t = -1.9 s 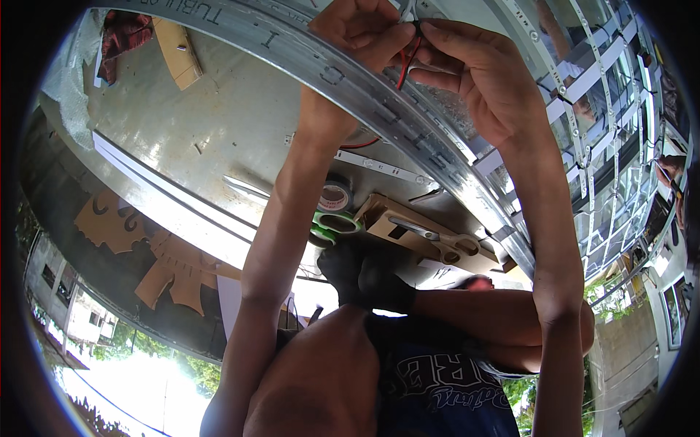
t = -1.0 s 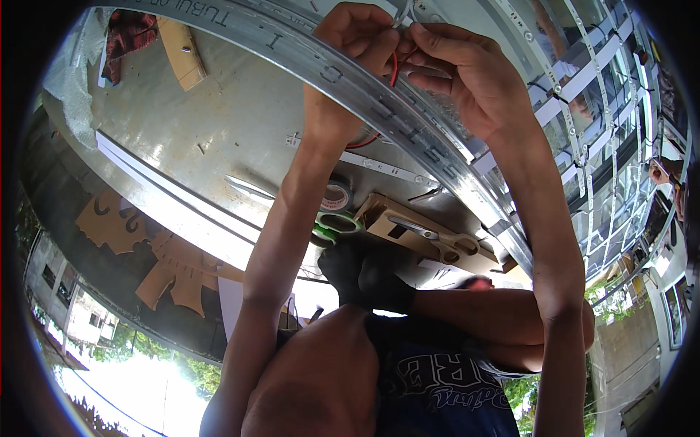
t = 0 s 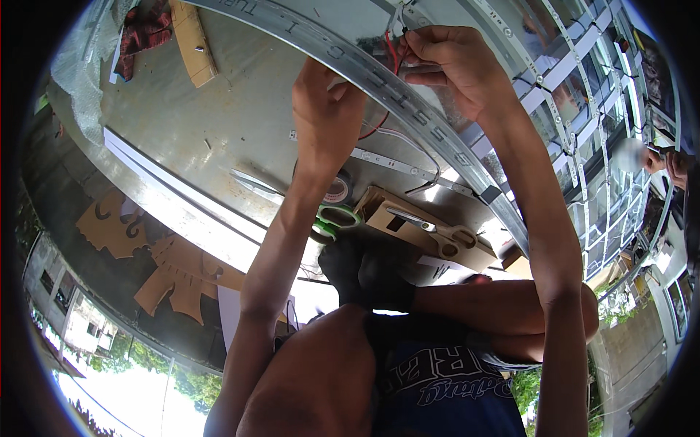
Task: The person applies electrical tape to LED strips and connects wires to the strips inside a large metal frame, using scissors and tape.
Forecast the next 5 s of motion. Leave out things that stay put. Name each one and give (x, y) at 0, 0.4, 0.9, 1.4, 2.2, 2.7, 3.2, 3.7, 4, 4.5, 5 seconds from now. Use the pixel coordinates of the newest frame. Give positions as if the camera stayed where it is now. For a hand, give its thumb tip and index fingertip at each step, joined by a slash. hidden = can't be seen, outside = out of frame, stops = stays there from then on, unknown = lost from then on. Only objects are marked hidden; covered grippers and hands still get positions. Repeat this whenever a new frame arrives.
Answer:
red and black wire with spliced white leads: (395, 57) (398, 60) (386, 102) (386, 102) (398, 61) (394, 67) (393, 64) (393, 64) (393, 63) (391, 59) (401, 69)
piece of black electrical tape: (490, 194) (490, 194) (485, 203) (448, 129) (383, 38) (390, 30) (389, 29) (385, 27) (371, 23) (380, 13) (377, 26)
left hand: (376, 73)/(366, 57) (453, 194)/(459, 160) (459, 223)/(459, 217) (515, 261)/(515, 257) (369, 39)/(349, 44) (381, 25)/(377, 24) (375, 16)/(375, 17) (375, 16)/(366, 15) (371, 20)/(369, 18) (380, 16)/(366, 15) (376, 29)/(370, 23)
right hand: (405, 33)/(396, 41) (408, 35)/(404, 44) (486, 16)/(486, 12) (451, 40)/(461, 34) (416, 30)/(399, 36) (413, 28)/(396, 37) (397, 28)/(394, 37) (396, 29)/(396, 35) (400, 25)/(392, 31) (403, 22)/(387, 31) (404, 28)/(393, 36)

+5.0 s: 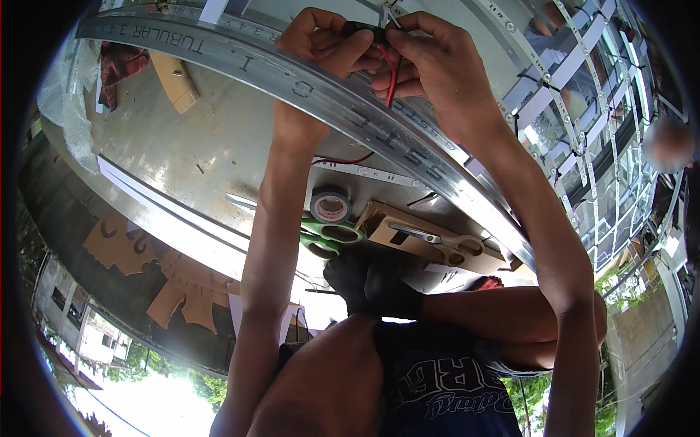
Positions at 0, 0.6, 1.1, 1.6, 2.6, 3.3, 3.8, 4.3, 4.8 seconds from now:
piece of black electrical tape: (363, 31) (363, 37) (361, 38) (361, 37) (378, 39) (359, 38) (385, 33) stops
left hand: (362, 34)/(355, 27) (370, 41)/(350, 34) (371, 44)/(350, 36) (370, 46)/(354, 42) (359, 39)/(346, 40) (335, 19)/(320, 25) (378, 43)/(375, 48) (376, 36)/(372, 45) (370, 34)/(367, 44)
right hand: (393, 30)/(382, 39) (396, 35)/(407, 36) (390, 44)/(386, 57) (385, 44)/(382, 58) (382, 40)/(374, 48) (385, 36)/(375, 42) (384, 44)/(378, 39) (393, 41)/(391, 33) (402, 40)/(385, 28)

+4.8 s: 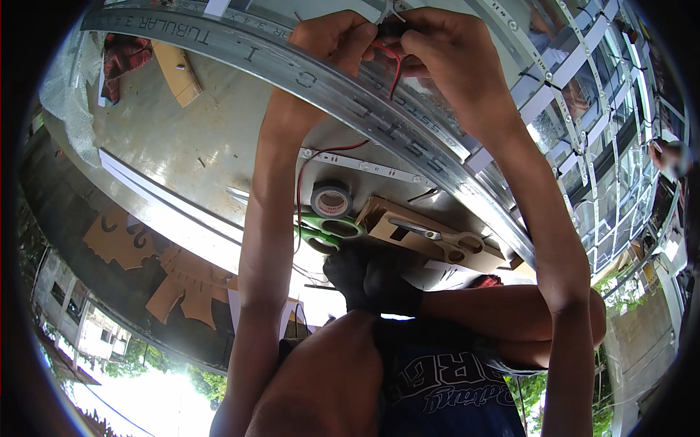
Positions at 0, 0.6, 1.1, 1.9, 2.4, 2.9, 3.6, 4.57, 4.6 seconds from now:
red and black wire with spliced white leads: (398, 73) (414, 77) (400, 77) (376, 65) (382, 65) (382, 72) (386, 73) stops
piece of black electrical tape: (389, 32) (397, 30) (368, 32) (360, 26) (362, 22) (358, 25) (366, 32) (359, 27) (358, 26)
left hand: (373, 30)/(370, 40) (404, 47)/(384, 38) (367, 36)/(367, 42) (346, 30)/(352, 33) (355, 22)/(357, 23) (371, 27)/(349, 46) (383, 39)/(369, 42) (372, 33)/(357, 39) (373, 32)/(362, 36)
right hand: (405, 36)/(388, 25) (408, 38)/(398, 47) (393, 33)/(382, 34) (380, 25)/(369, 32) (389, 18)/(374, 25) (390, 18)/(376, 26) (386, 27)/(371, 34) (388, 33)/(378, 37) (388, 32)/(378, 37)

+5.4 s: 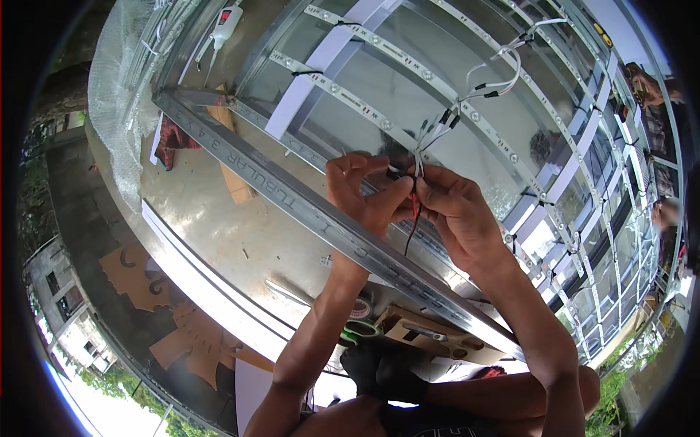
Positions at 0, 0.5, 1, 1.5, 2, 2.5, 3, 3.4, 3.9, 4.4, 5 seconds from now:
red and black wire with spliced white leads: (415, 224) (416, 198) (411, 226) (408, 215) (415, 212) (417, 205) (410, 210) (405, 212) (400, 213) (389, 211) (392, 214)
piece of black electrical tape: (398, 173) (402, 176) (406, 178) (410, 181) (405, 180) (406, 180) (407, 181) (401, 184) (395, 176) (382, 163) (384, 164)
left hand: (403, 176)/(389, 173) (409, 193)/(405, 176) (402, 186)/(403, 173) (396, 179)/(401, 178) (400, 172)/(400, 171) (419, 185)/(412, 184) (399, 167)/(400, 193) (390, 180)/(391, 190) (379, 177)/(375, 183) (389, 166)/(389, 170) (392, 168)/(389, 169)
right hand: (420, 183)/(404, 175) (419, 183)/(408, 173) (425, 189)/(420, 180) (427, 186)/(421, 169) (417, 185)/(417, 168) (419, 173)/(415, 167) (422, 169)/(417, 167) (416, 181)/(401, 185) (417, 182)/(403, 177) (411, 175)/(399, 182) (416, 170)/(402, 177)

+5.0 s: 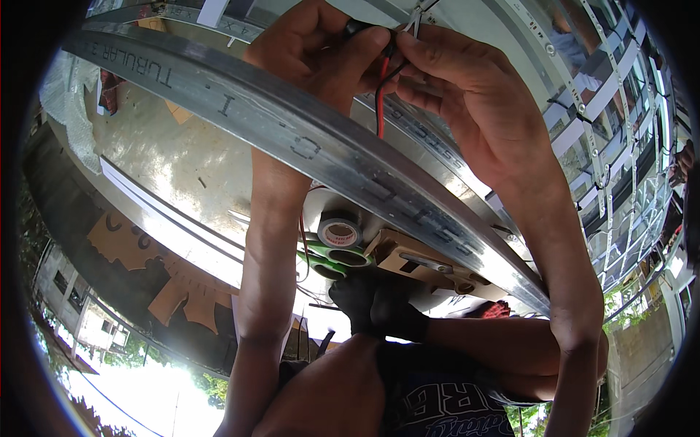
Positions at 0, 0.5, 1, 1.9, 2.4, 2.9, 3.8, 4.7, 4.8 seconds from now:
red and black wire with spliced white leads: (380, 101) (385, 99) (412, 76) (387, 77) (376, 101) (386, 105) (397, 86) (379, 101) (380, 100)
piece of black electrical tape: (363, 28) (384, 36) (383, 28) (386, 46) (392, 51) (394, 49) (390, 41) (370, 33) (388, 41)
left hand: (377, 33)/(373, 37) (378, 44)/(348, 27) (406, 62)/(399, 38) (372, 43)/(375, 36) (372, 42)/(376, 31) (391, 60)/(386, 39) (374, 13)/(370, 38) (378, 33)/(376, 40) (383, 33)/(379, 40)
right hand: (416, 33)/(394, 47) (416, 46)/(396, 49) (425, 36)/(404, 42) (405, 58)/(390, 52) (412, 53)/(395, 57) (421, 43)/(395, 49) (413, 39)/(393, 47) stops

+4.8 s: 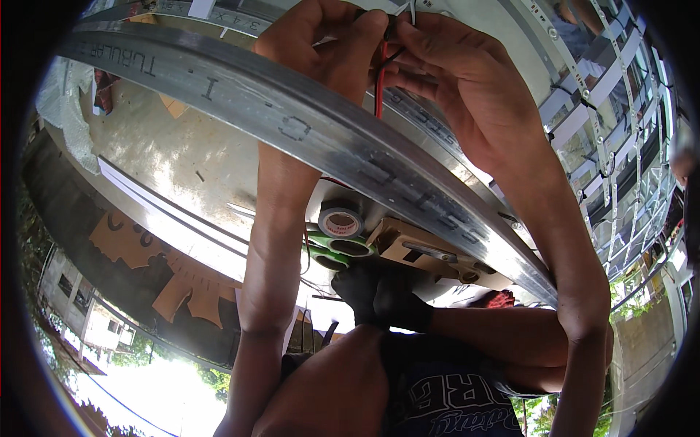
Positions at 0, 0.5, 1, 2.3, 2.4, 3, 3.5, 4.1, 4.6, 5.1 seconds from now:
red and black wire with spliced white leads: (378, 84) (391, 88) (375, 80) (380, 86) (381, 87) (378, 85) (371, 75) (350, 159) (352, 150) (382, 111)
left hand: (379, 16)/(375, 24) (390, 12)/(397, 31) (381, 15)/(387, 22) (378, 22)/(376, 18) (382, 24)/(380, 18) (370, 25)/(383, 24) (374, 15)/(384, 16) (382, 42)/(377, 29) (384, 31)/(382, 24) (398, 34)/(394, 29)
right hand: (408, 23)/(387, 28) (415, 21)/(393, 31) (418, 20)/(393, 25) (412, 27)/(394, 31) (414, 29)/(400, 32) (413, 34)/(420, 12) (396, 33)/(395, 9) (400, 23)/(389, 20) (412, 25)/(409, 17) (417, 26)/(415, 21)

